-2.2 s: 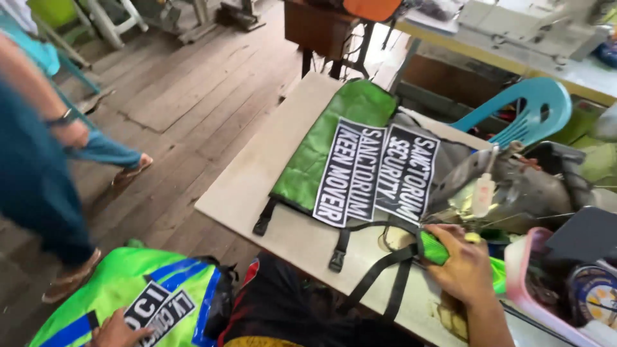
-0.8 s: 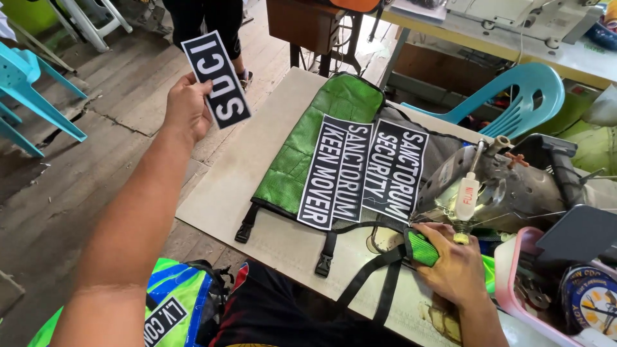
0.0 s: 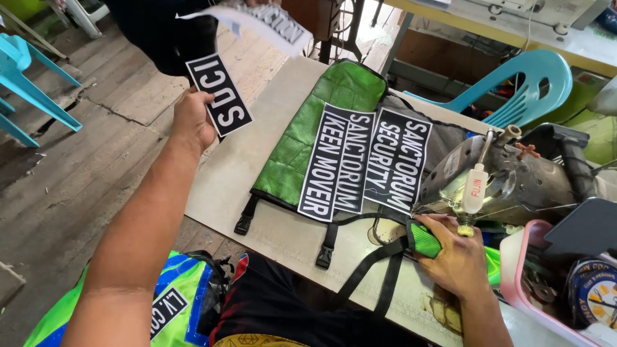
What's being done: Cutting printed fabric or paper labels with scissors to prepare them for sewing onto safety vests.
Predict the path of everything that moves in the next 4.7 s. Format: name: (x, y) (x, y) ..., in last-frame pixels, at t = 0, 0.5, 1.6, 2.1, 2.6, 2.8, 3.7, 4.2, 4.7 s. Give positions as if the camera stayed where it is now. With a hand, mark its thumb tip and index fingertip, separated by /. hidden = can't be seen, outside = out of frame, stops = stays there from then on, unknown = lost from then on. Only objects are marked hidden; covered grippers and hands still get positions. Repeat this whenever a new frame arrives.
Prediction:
black SDCI label: (219, 94) (215, 135) (205, 150) (205, 143) (202, 141) (201, 141) (205, 146) stops
left hand: (213, 100)/(208, 84) (212, 139)/(205, 127) (200, 153)/(186, 133) (197, 146)/(192, 132) (199, 147)/(197, 132) (200, 148)/(197, 132) (209, 156)/(205, 140) stops

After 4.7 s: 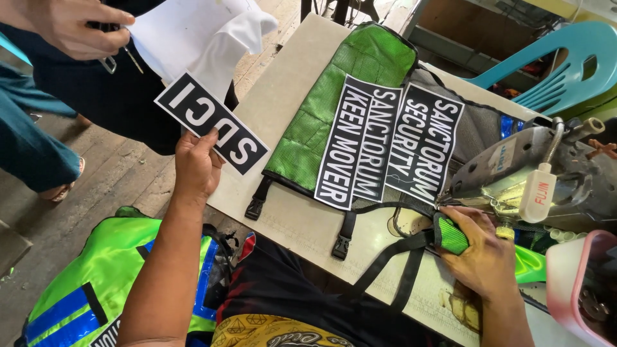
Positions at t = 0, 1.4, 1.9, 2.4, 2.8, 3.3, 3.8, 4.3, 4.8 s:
black SDCI label: (211, 122) (178, 104) (169, 94) (191, 130) (212, 199) (222, 226) (251, 242) (262, 234) (253, 241)
white fabric printed L.V. CONSTRUCTION: (201, 37) (201, 37) (201, 37) (203, 107) (223, 209) (227, 274) (285, 324) (318, 283) (327, 279)
left hand: (217, 132)/(211, 113) (189, 114)/(164, 90) (189, 92)/(168, 69) (230, 116)/(216, 96) (259, 195)/(255, 170) (276, 235)/(273, 215) (278, 234)/(286, 252) (281, 229)/(287, 249) (216, 226)/(252, 244)
right hand: (428, 245)/(442, 207) (433, 248)/(445, 209) (433, 247)/(446, 209) (433, 248)/(446, 209) (394, 307)/(393, 246) (302, 261)/(299, 246) (300, 257)/(299, 235) (348, 235)/(333, 202) (333, 248)/(325, 215)

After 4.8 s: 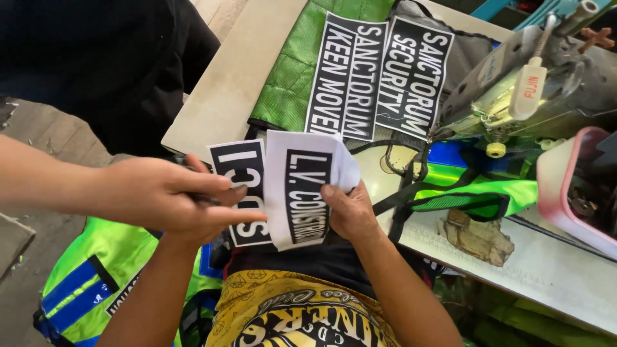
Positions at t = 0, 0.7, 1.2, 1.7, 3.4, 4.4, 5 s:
black SDCI label: (243, 193) (239, 188) (238, 191) (218, 187) (180, 213) (174, 222) (148, 253)
white fabric printed L.V. CONSTRUCTION: (307, 191) (302, 190) (292, 189) (277, 188) (278, 182) (286, 172) (280, 176)
left hand: (204, 181)/(242, 196) (266, 185)/(266, 172) (278, 190)/(270, 176) (259, 179)/(252, 167) (210, 202)/(211, 197) (177, 216)/(186, 209) (113, 250)/(108, 252)
right hand: (322, 187)/(312, 157) (316, 159)/(323, 145) (305, 158)/(309, 153) (300, 146)/(302, 157) (317, 149)/(319, 150) (329, 149)/(327, 149) (324, 151)/(322, 150)

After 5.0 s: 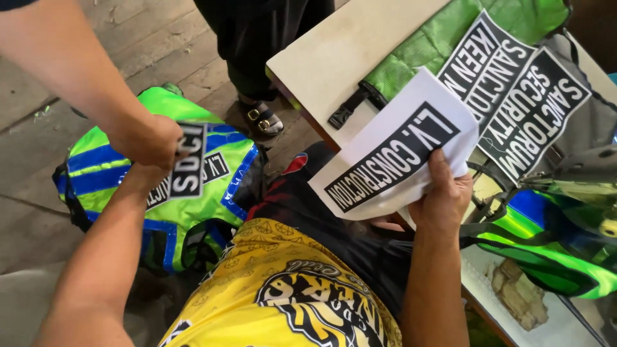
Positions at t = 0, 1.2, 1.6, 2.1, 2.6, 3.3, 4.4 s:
black SDCI label: (188, 160) (231, 179) stops
white fabric printed L.V. CONSTRUCTION: (393, 152) (344, 149) (391, 58) (340, 123) (323, 133) (330, 151) (319, 136)
left hand: (156, 142)/(149, 141) (354, 146)/(364, 143) (378, 82)/(372, 65) (327, 148)/(321, 131) (306, 155)/(302, 135) (316, 182)/(325, 166) (310, 173)/(327, 150)
right hand: (436, 148)/(433, 146) (451, 148)/(474, 129) (467, 184)/(474, 173) (368, 236)/(348, 206) (370, 208)/(380, 181) (382, 198)/(378, 189) (392, 211)/(389, 182)

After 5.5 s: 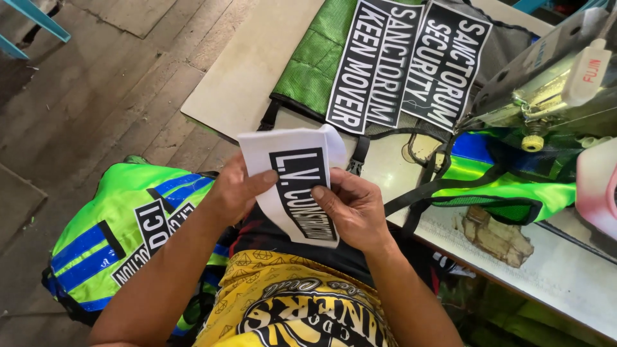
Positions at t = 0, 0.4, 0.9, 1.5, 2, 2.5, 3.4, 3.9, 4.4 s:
white fabric printed L.V. CONSTRUCTION: (297, 188) (295, 207) (295, 206) (292, 203) (294, 197) stops
left hand: (281, 175)/(291, 151) (281, 161)/(330, 127) (296, 149)/(290, 154) (300, 170)/(306, 169) (305, 154)/(317, 157) (301, 155)/(315, 158) (297, 154)/(311, 155) (301, 154)/(316, 152) (301, 154)/(318, 145)
right hand: (311, 188)/(304, 171) (315, 210)/(307, 191) (317, 211)/(307, 192) (319, 195)/(312, 189) (318, 193)/(319, 185) (318, 189)/(319, 182) (310, 189)/(311, 180) (308, 187)/(314, 178) (314, 180)/(312, 180)

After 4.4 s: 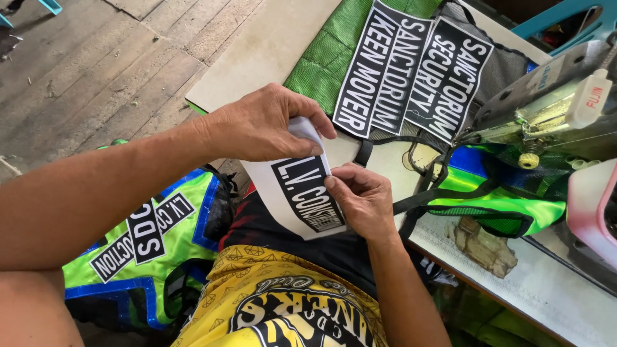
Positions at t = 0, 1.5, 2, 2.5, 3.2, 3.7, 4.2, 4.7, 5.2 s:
white fabric printed L.V. CONSTRUCTION: (299, 188) (280, 160) (225, 136) (260, 133) (358, 96) (285, 113) (273, 119) (268, 117) (280, 122)
black KEEN MOVER label: (365, 72) (365, 72) (365, 72) (389, 72) stops
black SANCTORUM SECURITY label: (399, 74) (399, 74) (399, 74) (420, 71) (413, 69) stops
left hand: (314, 149)/(331, 142) (267, 134)/(271, 119) (230, 99)/(226, 94) (261, 90)/(272, 69) (360, 35)/outside (260, 38)/outside (265, 43)/outside (253, 37)/(250, 2) (267, 41)/(260, 9)
right hand: (320, 177)/(318, 176) (321, 158)/(322, 158) (286, 112)/(275, 80) (329, 89)/(309, 64) (381, 114)/(370, 91) (337, 65)/(329, 36) (296, 76)/(303, 47) (293, 69)/(301, 46) (310, 57)/(327, 17)

